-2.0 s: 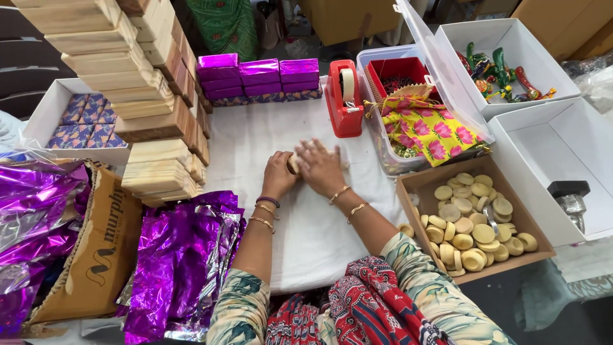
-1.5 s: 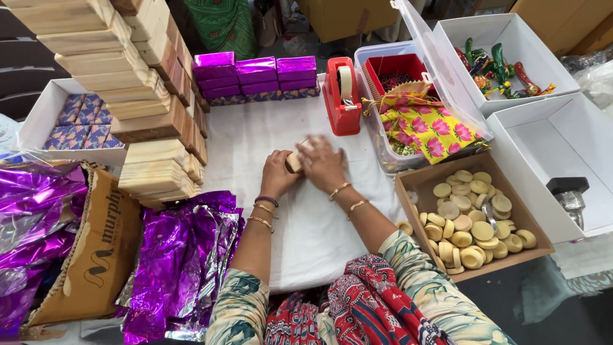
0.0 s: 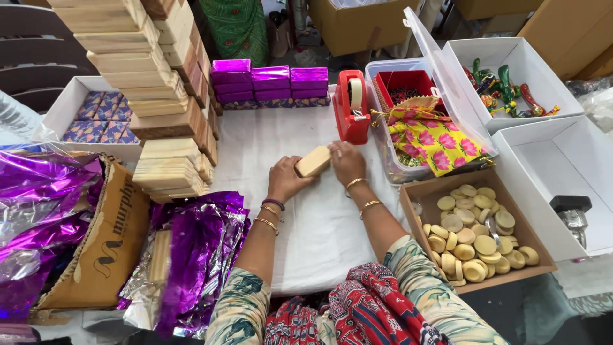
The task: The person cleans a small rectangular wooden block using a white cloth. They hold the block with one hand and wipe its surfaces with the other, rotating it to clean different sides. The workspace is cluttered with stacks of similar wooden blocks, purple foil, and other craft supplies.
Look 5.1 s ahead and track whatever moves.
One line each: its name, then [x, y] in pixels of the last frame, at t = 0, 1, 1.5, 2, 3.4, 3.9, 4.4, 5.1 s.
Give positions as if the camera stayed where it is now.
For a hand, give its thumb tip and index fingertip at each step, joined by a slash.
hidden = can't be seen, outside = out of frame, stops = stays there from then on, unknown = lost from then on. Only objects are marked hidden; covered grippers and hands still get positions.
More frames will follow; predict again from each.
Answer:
left hand: [315, 179]/[302, 160] [316, 183]/[307, 168] [316, 185]/[308, 161] [319, 182]/[309, 163] [304, 176]/[299, 161] [303, 174]/[299, 163] [311, 181]/[305, 162] [312, 181]/[306, 159]
right hand: [332, 144]/[333, 143] [307, 160]/[306, 152] [308, 160]/[309, 154] [314, 158]/[314, 153] [296, 167]/[295, 160] [295, 169]/[294, 161] [306, 163]/[305, 157] [304, 164]/[301, 157]

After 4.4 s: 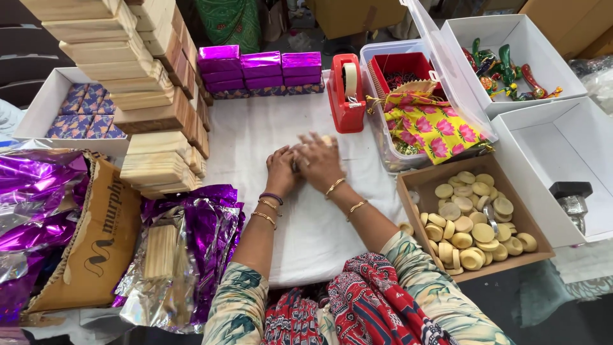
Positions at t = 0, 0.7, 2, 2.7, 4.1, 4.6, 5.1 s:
small rectangular wooden block: [316, 149] [302, 160] [310, 155] [315, 153] [299, 150] [310, 148] [303, 155]
small white wiping cloth: hidden hidden hidden [334, 136] [297, 144] [331, 134] [310, 137]
left hand: [307, 171]/[300, 152] [308, 171]/[301, 149] [315, 170]/[302, 149] [314, 160]/[307, 146] [299, 163]/[287, 134] [312, 157]/[298, 148] [311, 166]/[300, 156]
right hand: [300, 153]/[300, 146] [298, 154]/[295, 146] [322, 137]/[322, 128] [327, 130]/[331, 128] [299, 158]/[297, 143] [327, 130]/[326, 126] [311, 142]/[310, 132]

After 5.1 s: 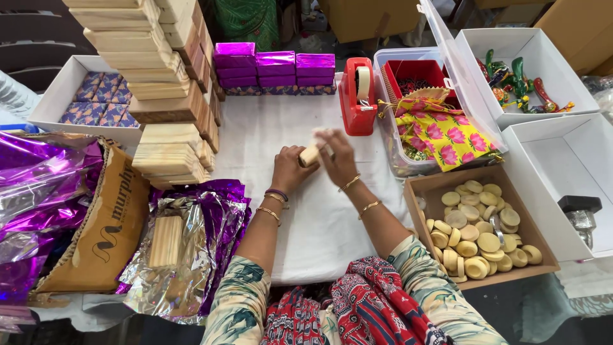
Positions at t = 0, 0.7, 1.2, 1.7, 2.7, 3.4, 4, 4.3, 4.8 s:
small rectangular wooden block: [312, 153] [319, 147] [324, 146] [326, 146] [326, 144] [315, 154] [318, 160] [316, 157] [310, 160]
small white wiping cloth: [321, 136] [298, 149] [295, 150] [296, 153] hidden [325, 139] stops
left hand: [318, 165]/[308, 154] [309, 162]/[298, 153] [304, 160]/[297, 151] [305, 160]/[300, 147] [312, 161]/[308, 152] [329, 163]/[309, 122] [416, 324]/outside outside/[530, 342] [392, 144]/[364, 98]
right hand: [321, 141]/[321, 131] [298, 158]/[295, 140] [297, 159]/[294, 141] [302, 157]/[300, 142] [306, 153]/[307, 141] [322, 138]/[322, 130] [323, 140]/[323, 132] [322, 137]/[322, 130] [322, 142]/[322, 131]

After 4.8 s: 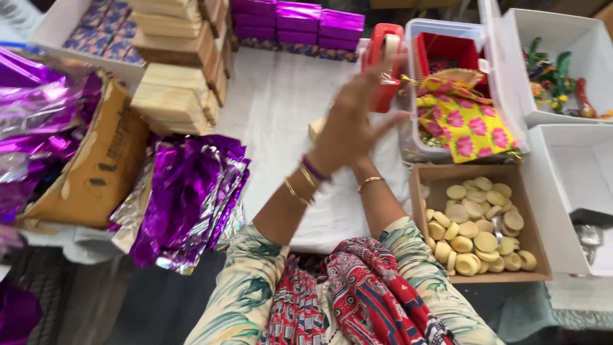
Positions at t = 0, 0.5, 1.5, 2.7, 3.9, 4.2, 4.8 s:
small rectangular wooden block: [317, 128] [323, 121] [328, 120] [336, 115] [326, 120] [330, 121] [331, 120]
small white wiping cloth: [337, 108] [337, 108] [343, 109] [320, 118] [340, 110] [345, 108] [348, 109]
left hand: [409, 119]/[389, 62] [328, 136]/[327, 114] [332, 135]/[330, 115] [323, 128]/[320, 116] [330, 132]/[329, 113] [334, 136]/[331, 115] [335, 135]/[333, 115]
right hand: [332, 111]/[334, 99] [333, 105]/[335, 99] [339, 107]/[343, 96] [318, 121]/[319, 106] [336, 115]/[339, 99] [338, 111]/[340, 97] [344, 108]/[347, 95]

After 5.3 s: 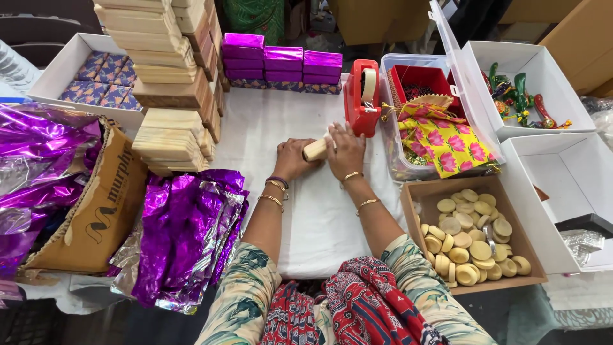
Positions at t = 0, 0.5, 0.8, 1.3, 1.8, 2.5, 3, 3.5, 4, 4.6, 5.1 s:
small rectangular wooden block: [317, 149] [316, 149] [312, 149] [321, 140] [307, 139] [331, 147] [293, 132] [279, 132] [298, 133] [298, 135] [322, 144]
small white wiping cloth: [331, 138] [329, 139] [321, 140] [335, 131] [313, 137] [339, 124] [308, 150] [299, 158] [311, 150] [310, 153] [330, 136]
left hand: [322, 162]/[318, 144] [323, 162]/[318, 144] [319, 161]/[314, 142] [322, 148]/[313, 138] [306, 132]/[297, 122] [327, 142]/[317, 125] [292, 128]/[274, 114] [280, 128]/[267, 118] [299, 132]/[285, 119] [299, 135]/[285, 121] [323, 142]/[313, 129]
right hand: [327, 137]/[329, 125] [326, 138]/[328, 126] [316, 142]/[316, 129] [333, 130]/[333, 122] [312, 142]/[312, 122] [343, 129]/[337, 115] [308, 146]/[303, 133] [299, 152]/[299, 137] [314, 142]/[316, 128] [313, 144]/[317, 130] [337, 135]/[335, 124]

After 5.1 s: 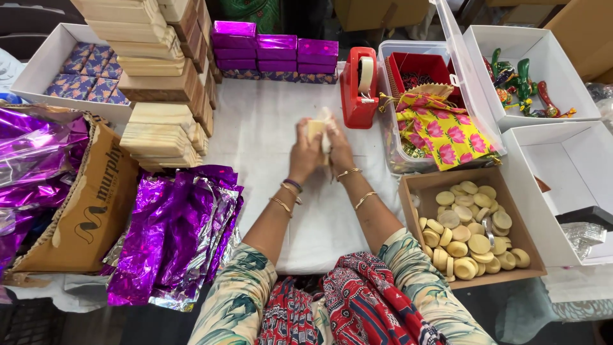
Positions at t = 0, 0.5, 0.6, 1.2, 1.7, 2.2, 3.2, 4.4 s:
small rectangular wooden block: [317, 134] [318, 137] [325, 144] [323, 145] [289, 124] [269, 126] [323, 145] [323, 147]
small white wiping cloth: [326, 126] [327, 126] [334, 123] [332, 124] [306, 145] [289, 153] [327, 120] [327, 122]
left hand: [318, 132]/[308, 119] [318, 133]/[309, 119] [326, 135]/[318, 122] [323, 136]/[317, 121] [292, 123]/[282, 111] [263, 118]/[257, 112] [327, 134]/[320, 124] [323, 134]/[315, 126]
right hand: [333, 124]/[331, 114] [325, 125]/[322, 111] [340, 119]/[335, 108] [335, 123]/[334, 109] [300, 140]/[301, 120] [286, 150]/[285, 128] [339, 119]/[331, 107] [333, 121]/[329, 108]

